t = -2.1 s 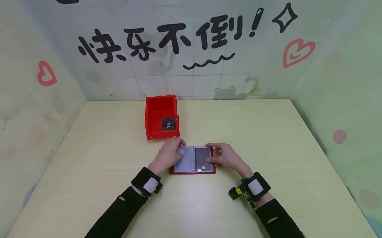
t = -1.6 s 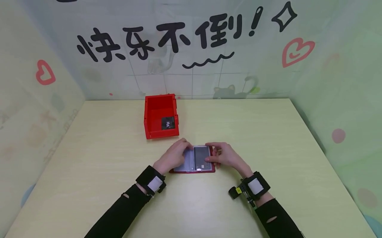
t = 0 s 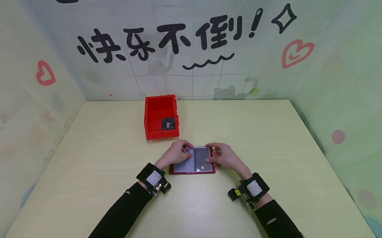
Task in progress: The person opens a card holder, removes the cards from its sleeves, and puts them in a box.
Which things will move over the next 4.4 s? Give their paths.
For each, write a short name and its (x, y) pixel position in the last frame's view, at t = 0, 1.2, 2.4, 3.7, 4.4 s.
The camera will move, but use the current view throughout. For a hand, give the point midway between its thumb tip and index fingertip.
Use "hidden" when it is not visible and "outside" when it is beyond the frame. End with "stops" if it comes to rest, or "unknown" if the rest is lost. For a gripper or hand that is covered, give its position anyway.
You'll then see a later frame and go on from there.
plain black card with small square mark: (202, 159) (202, 159) (199, 159) (190, 157) (182, 154)
left hand: (190, 151) (191, 150) (192, 155) (186, 149) (179, 145)

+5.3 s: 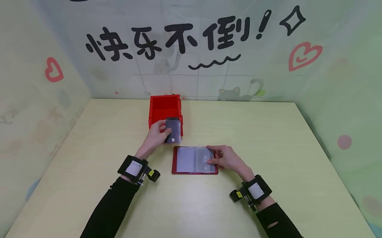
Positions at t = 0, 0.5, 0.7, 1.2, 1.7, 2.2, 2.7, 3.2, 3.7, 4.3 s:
plain black card with small square mark: (173, 132) (169, 122) (169, 119) (171, 119) (173, 121) stops
left hand: (168, 125) (163, 116) (163, 114) (166, 113) (169, 120) (169, 123) (170, 126) (181, 139) (194, 156) (197, 157)

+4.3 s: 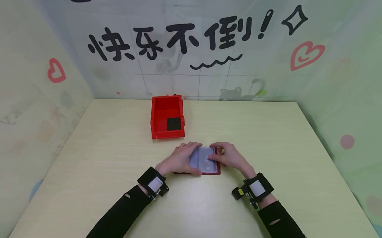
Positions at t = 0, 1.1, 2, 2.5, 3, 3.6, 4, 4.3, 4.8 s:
left hand: (199, 157) (198, 154) (194, 153) (190, 147) (190, 147) (186, 148) (185, 150) (185, 149) (183, 147)
right hand: (205, 151) (206, 148) (206, 155) (199, 150) (196, 151) (200, 151) (205, 149) (207, 151) (209, 152)

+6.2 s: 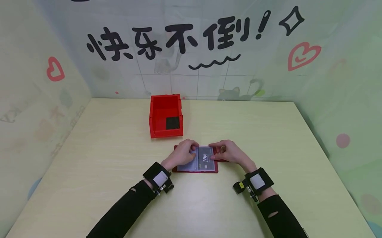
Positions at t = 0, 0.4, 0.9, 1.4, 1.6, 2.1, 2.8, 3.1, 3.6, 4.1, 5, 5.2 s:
black VIP card: (206, 159) (206, 159) (206, 159) (206, 158) (206, 158) (205, 159) (205, 158) (204, 158) (200, 157) (192, 156) (177, 137) (174, 132)
left hand: (195, 149) (195, 148) (196, 148) (198, 149) (198, 149) (197, 151) (197, 153) (196, 152) (194, 152) (190, 148) (173, 130) (170, 125)

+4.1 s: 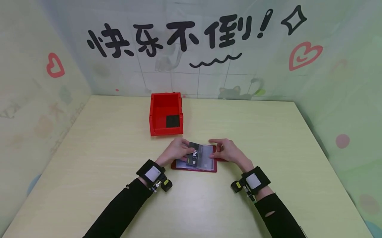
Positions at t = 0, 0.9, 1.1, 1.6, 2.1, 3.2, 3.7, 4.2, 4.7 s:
black VIP card: (192, 154) (178, 136) (174, 130) (171, 120) (170, 116) (173, 121) stops
left hand: (190, 147) (173, 128) (170, 123) (164, 114) (165, 110) (170, 121) (171, 122) (187, 133) (196, 153)

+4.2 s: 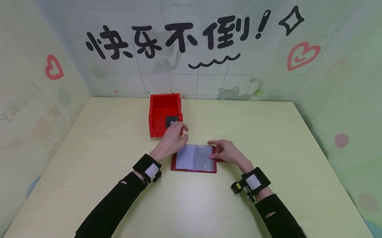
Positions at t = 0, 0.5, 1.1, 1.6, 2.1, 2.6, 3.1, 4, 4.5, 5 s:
left hand: (186, 134) (195, 154) (196, 153) (189, 150) (189, 145) (189, 143) (186, 144) (190, 146) (196, 148) (195, 149)
right hand: (205, 149) (205, 150) (206, 148) (204, 152) (198, 149) (194, 150) (196, 153) (208, 152) stops

